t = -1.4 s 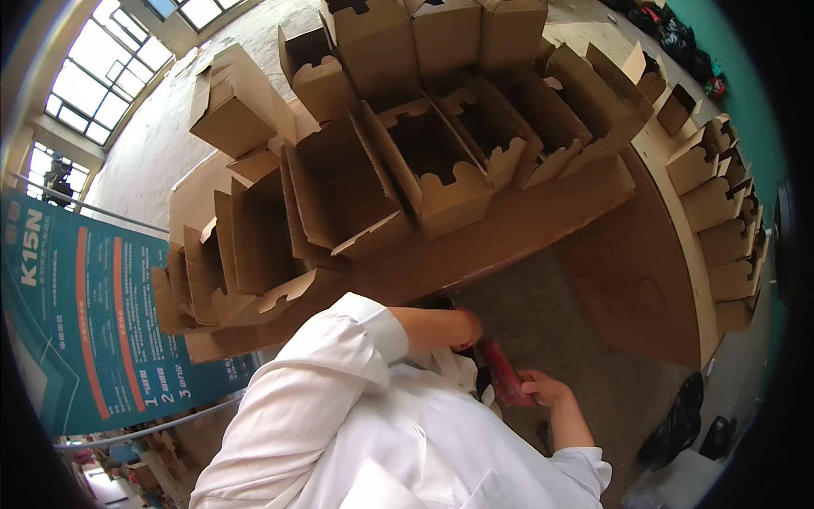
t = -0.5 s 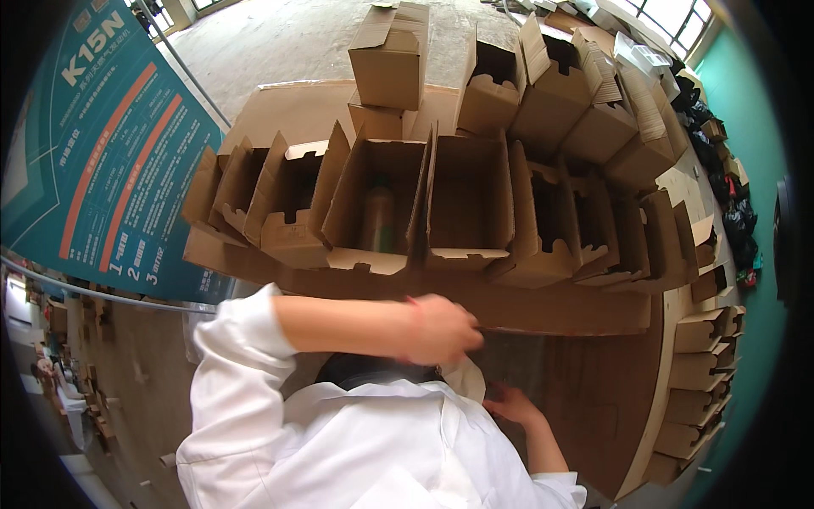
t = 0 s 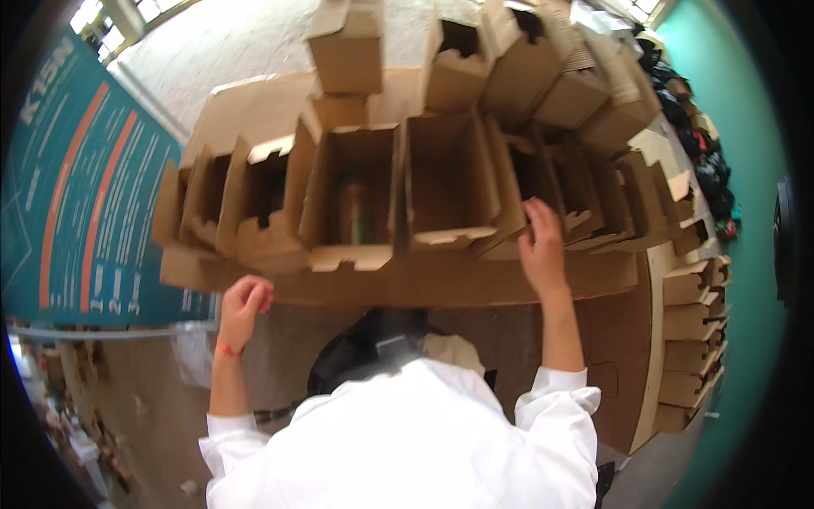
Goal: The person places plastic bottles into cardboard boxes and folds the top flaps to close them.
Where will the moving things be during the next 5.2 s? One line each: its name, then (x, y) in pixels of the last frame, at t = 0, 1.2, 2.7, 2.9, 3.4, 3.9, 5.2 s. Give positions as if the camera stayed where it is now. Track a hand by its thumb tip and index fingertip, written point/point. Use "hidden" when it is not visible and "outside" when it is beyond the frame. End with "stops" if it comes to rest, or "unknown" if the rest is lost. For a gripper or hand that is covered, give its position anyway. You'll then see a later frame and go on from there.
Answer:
brown cardboard box with notched flaps: (524, 191) (524, 191) (524, 191) (524, 191) (524, 191) (524, 191) (532, 225)
left hand: (261, 283)/(270, 288) (342, 308)/(352, 299) (412, 372)/(414, 372) (389, 372)/(385, 370) (341, 383)/(336, 383) (320, 406)/(324, 404) (503, 233)/(506, 221)
right hand: (528, 232)/(528, 203) (488, 400)/(487, 391) (469, 405)/(473, 404) (459, 390)/(466, 390) (415, 372)/(423, 367) (380, 367)/(386, 363) (525, 310)/(528, 293)

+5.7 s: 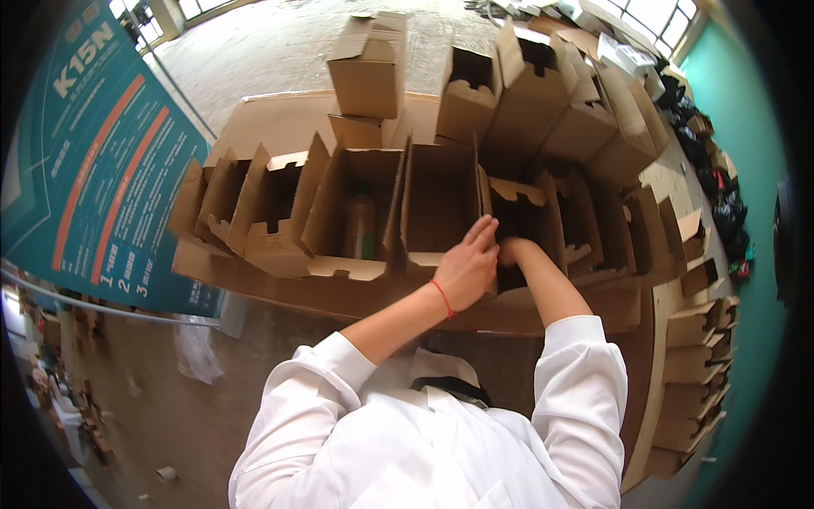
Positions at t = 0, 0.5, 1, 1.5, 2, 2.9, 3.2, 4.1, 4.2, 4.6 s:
clear plastic bottle with green cap: (510, 272) (520, 273) (462, 201) (437, 224) stops
clear plastic bottle with green cap: hidden hidden hidden hidden hidden (557, 260) (557, 260) (556, 261) (563, 257) (563, 240)
brown cardboard box with notched flaps: (521, 235) (524, 234) (526, 231) (526, 231) (526, 231) (513, 240) (512, 240) (511, 238) (511, 238) (503, 244)
left hand: (491, 265)/(495, 249) (491, 275)/(499, 253) (446, 282)/(452, 254) (439, 286)/(450, 261) (492, 303)/(514, 264) (533, 343)/(542, 297) (545, 331)/(564, 286) (537, 326)/(548, 304) stops
right hand: (492, 270)/(493, 261) (501, 247)/(514, 244) (462, 228)/(488, 181) (463, 277)/(468, 259) (579, 269)/(585, 249) (563, 308)/(559, 301) (533, 273)/(536, 269) (549, 250)/(540, 256) (567, 254)/(560, 259) (584, 280)/(564, 257)

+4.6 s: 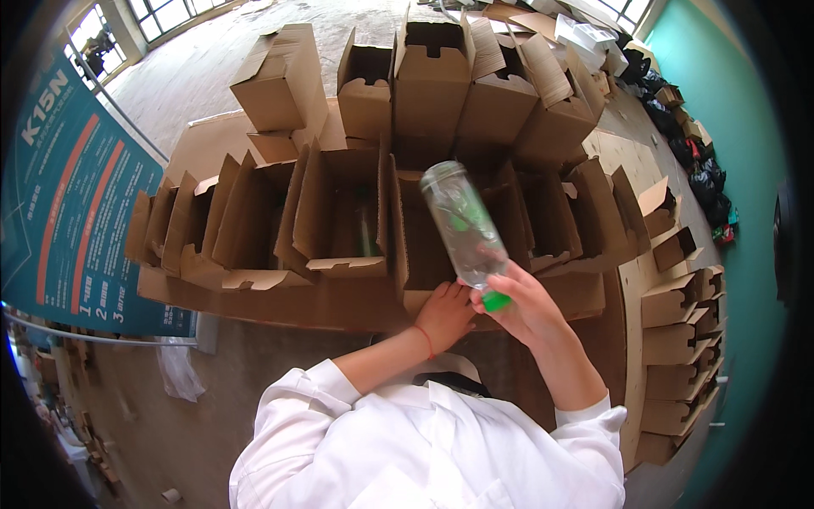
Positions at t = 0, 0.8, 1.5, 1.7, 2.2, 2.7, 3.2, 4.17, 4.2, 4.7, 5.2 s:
clear plastic bottle with green cap: (464, 232) (414, 248) stops
clear plastic bottle with green cap: (541, 243) (541, 243) (541, 243) (541, 243) (548, 233) (553, 225) (482, 254) stops
left hand: (470, 326)/(478, 302) (471, 317)/(474, 292) (466, 321)/(477, 295) (473, 318)/(482, 290) (476, 317)/(487, 287) (474, 318)/(484, 290) (472, 318)/(474, 300) (480, 300)/(477, 280) (491, 299)/(489, 280) (557, 302)/(574, 264) (563, 306)/(579, 269)
right hand: (494, 275)/(477, 250) (456, 276)/(453, 245) (542, 283)/(538, 282) (537, 256)/(538, 253) (507, 263)/(514, 251) (559, 249)/(554, 230) (481, 262)/(498, 233) (580, 271)/(584, 254) (579, 269)/(582, 253) (576, 259)/(572, 259) (568, 247)/(565, 245)

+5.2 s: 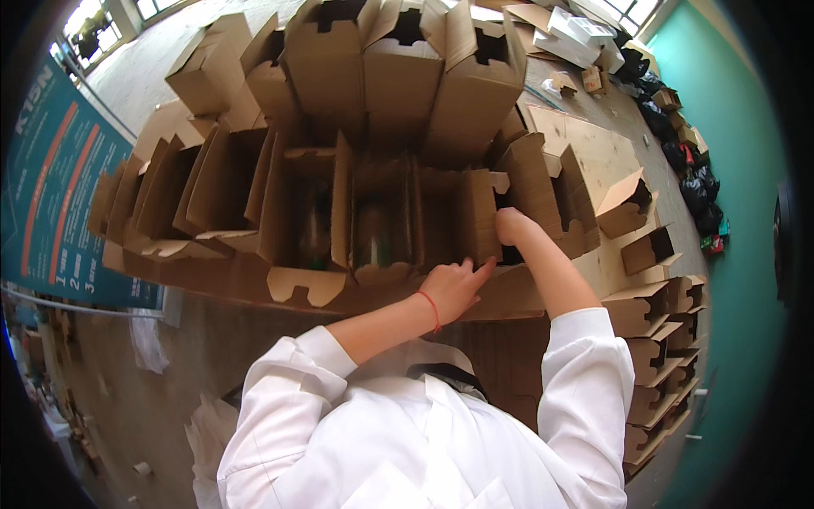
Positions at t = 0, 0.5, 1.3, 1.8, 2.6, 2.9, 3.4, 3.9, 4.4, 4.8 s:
clear plastic bottle with green cap: hidden hidden hidden hidden hidden hidden (511, 215) (436, 226) stops
left hand: (476, 301)/(498, 260) (346, 390)/(346, 391) (321, 410)/(333, 406) (313, 425)/(317, 419) (470, 289)/(484, 269) (466, 294)/(476, 282) (468, 299)/(477, 279) (436, 292)/(442, 282) (444, 290)/(450, 274) (485, 282)/(496, 259)
right hand: (502, 235)/(501, 233) (481, 412)/(483, 406) (462, 410)/(462, 405) (436, 395)/(439, 389) (488, 235)/(493, 239) (477, 240)/(482, 247) (533, 244)/(526, 209) (431, 241)/(435, 206) (497, 250)/(499, 226) (524, 254)/(525, 236)

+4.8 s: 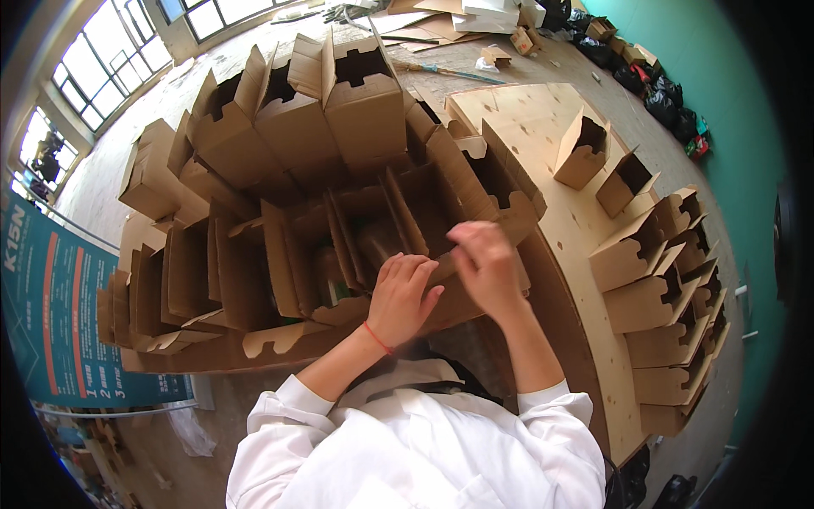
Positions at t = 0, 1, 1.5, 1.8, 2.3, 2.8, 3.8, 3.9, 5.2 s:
clear plastic bottle with green cap: hidden (497, 216) (505, 216) (510, 216) (517, 217) (460, 213) hidden hidden (428, 240)
brown cardboard box with notched flaps: (499, 185) (493, 185) (492, 181) (498, 176) (496, 179) (478, 173) (503, 190) (502, 190) (489, 210)
left hand: (436, 290)/(437, 265) (488, 257)/(488, 229) (490, 254)/(490, 234) (494, 258)/(492, 236) (492, 259)/(490, 234) (463, 283)/(460, 248) (486, 246)/(500, 218) (485, 244)/(501, 219) (466, 271)/(477, 249)
right hand: (467, 248)/(459, 232) (503, 206)/(503, 203) (487, 228)/(497, 222) (487, 228)/(499, 220) (495, 202)/(510, 193) (488, 231)/(481, 183) (504, 249)/(496, 238) (504, 250)/(497, 240) (470, 237)/(483, 237)

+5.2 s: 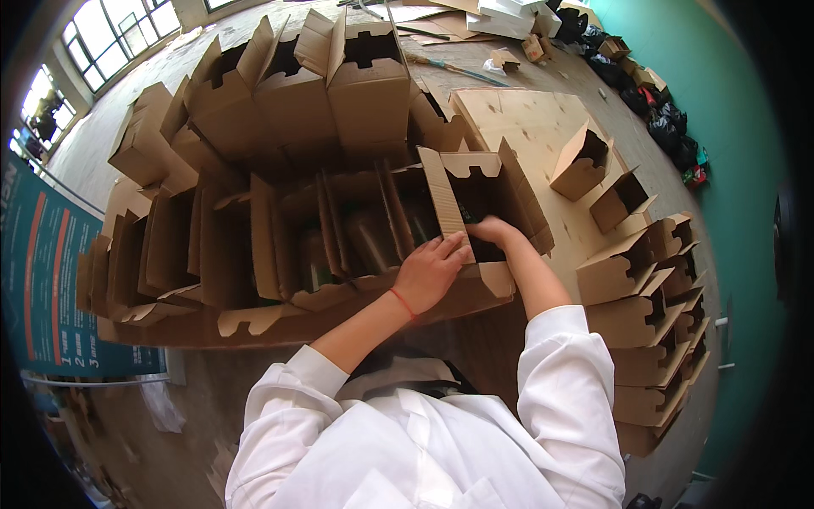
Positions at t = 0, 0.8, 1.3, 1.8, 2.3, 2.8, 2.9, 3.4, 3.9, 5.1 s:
clear plastic bottle with green cap: (467, 219) (405, 231) (244, 280) (242, 248) (251, 261) hidden hidden hidden hidden hidden
brown cardboard box with notched flaps: (483, 210) (502, 203) (502, 203) (502, 203) (502, 203) (502, 203) (502, 203) (505, 208) (509, 205) (506, 200)
left hand: (453, 268)/(466, 248) (409, 308)/(402, 278) (318, 330)/(309, 308) (264, 329)/(259, 318) (268, 322)/(268, 314) (491, 269)/(492, 238) (497, 257)/(493, 231) (481, 255)/(488, 251) (470, 235)/(464, 210) (412, 221)/(398, 211)
right hand: (459, 234)/(472, 236) (441, 242)/(416, 209) (261, 280)/(251, 261) (228, 277)/(262, 235) (369, 295)/(360, 276) (521, 266)/(525, 249) (517, 262)/(520, 244) (503, 256)/(505, 244) (531, 245)/(541, 223) (499, 269)/(500, 256)

